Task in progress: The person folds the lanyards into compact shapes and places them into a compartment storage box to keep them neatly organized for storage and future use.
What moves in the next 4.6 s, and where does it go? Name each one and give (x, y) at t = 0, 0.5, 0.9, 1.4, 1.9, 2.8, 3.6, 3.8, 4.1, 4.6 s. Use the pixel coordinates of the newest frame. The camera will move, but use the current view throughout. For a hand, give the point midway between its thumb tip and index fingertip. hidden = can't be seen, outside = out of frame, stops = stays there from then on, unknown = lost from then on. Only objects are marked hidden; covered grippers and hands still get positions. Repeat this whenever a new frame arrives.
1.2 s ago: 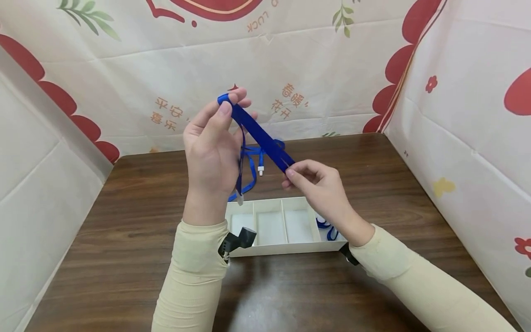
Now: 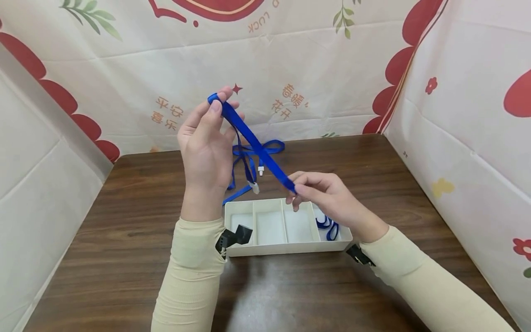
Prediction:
blue lanyard with white clip: (251, 143) (254, 141) (273, 159) (276, 163) (275, 160) (286, 153) (291, 157) stops
left hand: (228, 98) (246, 105) (284, 123) (290, 127) (287, 131) (297, 154) (305, 163) stops
right hand: (301, 191) (296, 181) (290, 147) (279, 143) (280, 149) (290, 137) (293, 122) (293, 121) (294, 122) (298, 120)

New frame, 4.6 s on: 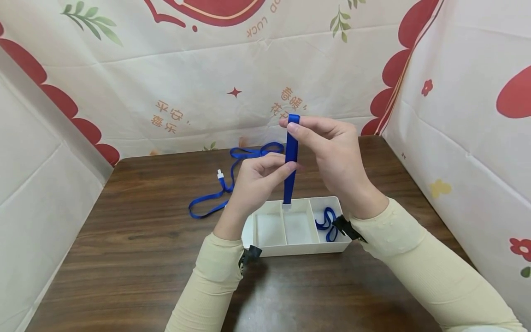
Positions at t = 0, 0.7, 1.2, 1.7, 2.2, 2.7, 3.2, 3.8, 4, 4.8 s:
blue lanyard with white clip: (291, 159) (275, 145) (274, 145) (271, 141) (271, 138) (260, 149) (258, 160) (267, 155) (267, 155) (307, 179)
left hand: (304, 166) (289, 146) (288, 143) (283, 138) (285, 134) (264, 120) (252, 114) (264, 124) (267, 128) (319, 172)
right hand: (295, 122) (298, 180) (296, 194) (299, 188) (290, 190) (290, 197) (293, 212) (299, 207) (302, 202) (319, 161)

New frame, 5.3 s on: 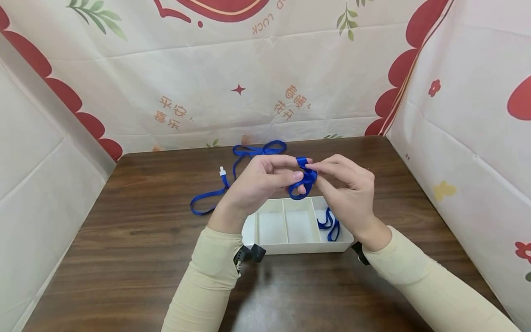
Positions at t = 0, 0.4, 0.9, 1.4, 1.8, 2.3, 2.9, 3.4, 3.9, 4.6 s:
blue lanyard with white clip: (304, 179) (303, 185) (313, 170) (295, 160) (297, 161) (297, 161) (301, 162) (315, 166) (312, 168) (307, 177)
left hand: (314, 170) (314, 169) (309, 176) (291, 156) (298, 151) (300, 157) (309, 163) (321, 184) (321, 185) (309, 165)
right hand: (318, 168) (314, 170) (325, 157) (313, 179) (310, 181) (312, 183) (318, 183) (327, 162) (316, 164) (314, 177)

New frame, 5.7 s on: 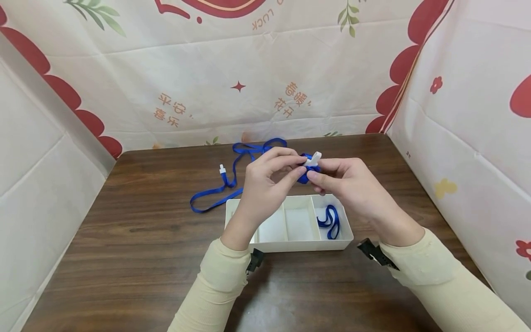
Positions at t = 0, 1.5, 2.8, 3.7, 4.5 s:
blue lanyard with white clip: (309, 168) (306, 180) (312, 201) (304, 216) (305, 222)
left hand: (314, 166) (276, 217) unknown
right hand: (314, 174) (314, 184) (320, 205) (317, 210) (315, 195)

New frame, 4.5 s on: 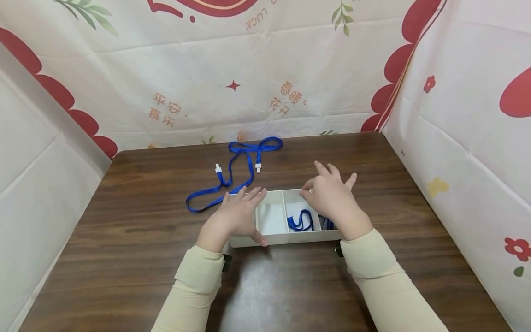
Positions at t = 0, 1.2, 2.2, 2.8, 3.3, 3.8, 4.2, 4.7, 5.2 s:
blue lanyard with white clip: (257, 148) (257, 148) (259, 149) (259, 152) (258, 153) (259, 155) (264, 150) (270, 143) hidden
right hand: (309, 194) (311, 165) (274, 163) (276, 167) (269, 166) (275, 157) (281, 132) (272, 122) unknown

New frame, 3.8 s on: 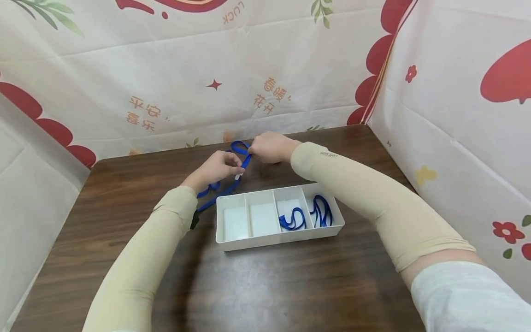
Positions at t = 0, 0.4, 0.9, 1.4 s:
blue lanyard with white clip: (245, 155) (249, 149) (254, 142) hidden
left hand: (252, 171) (250, 176) (258, 145) unknown
right hand: (262, 156) (267, 130) (256, 120) unknown

